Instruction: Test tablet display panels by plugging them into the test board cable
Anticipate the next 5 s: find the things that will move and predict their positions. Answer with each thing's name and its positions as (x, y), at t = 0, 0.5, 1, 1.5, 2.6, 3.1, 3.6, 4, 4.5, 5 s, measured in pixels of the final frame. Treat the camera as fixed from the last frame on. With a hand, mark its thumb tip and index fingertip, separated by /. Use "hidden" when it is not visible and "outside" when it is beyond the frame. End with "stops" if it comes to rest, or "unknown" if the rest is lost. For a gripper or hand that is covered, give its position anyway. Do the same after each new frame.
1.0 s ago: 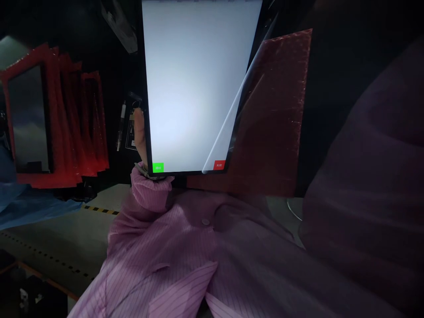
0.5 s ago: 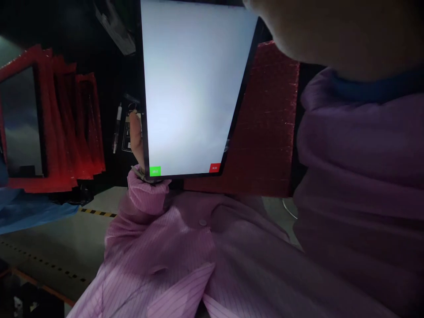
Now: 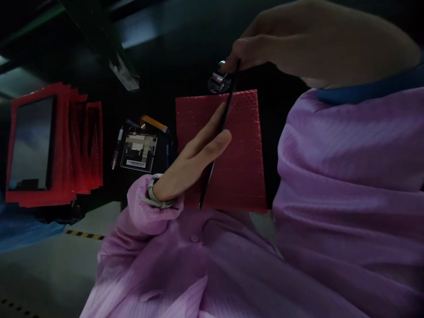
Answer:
tablet display panel: (219, 134) (228, 142) (227, 143) (254, 150) (209, 143) (211, 145) (210, 142) (212, 150) (216, 157) (239, 159)
red bubble-wrap sleeve: (229, 159) (229, 159) (229, 159) (229, 159) (229, 159) (229, 159) (229, 159) (229, 159) (223, 223) (265, 245)
black ribbon test cable: hidden (184, 159) (184, 159) (184, 159) (190, 161) (192, 163) (192, 162) (180, 173) (173, 178) hidden
left hand: (208, 133)/(225, 106) (150, 170)/(151, 158) (150, 169)/(152, 156) (171, 189)/(180, 177) (193, 183)/(196, 183) (198, 190)/(198, 189) (195, 194)/(192, 185) (196, 196)/(190, 180) (195, 196)/(188, 178) (201, 180)/(174, 154)

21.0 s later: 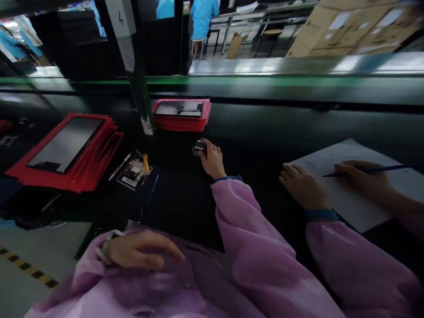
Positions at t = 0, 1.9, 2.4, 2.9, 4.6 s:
chrome tally counter: (199, 148) (200, 141) (200, 142) (201, 143) (204, 135)
small stack of panels in red sleeves: (181, 114) (177, 107) (172, 100) stops
left hand: (167, 266)/(189, 263) (179, 88)/(164, 92) (185, 126)/(183, 121) (178, 193)/(182, 190) (181, 219)/(197, 212)
right hand: (200, 152)/(202, 140) (202, 146)/(201, 135) (201, 146)/(201, 135) (202, 148)/(202, 136) (197, 136)/(201, 131)

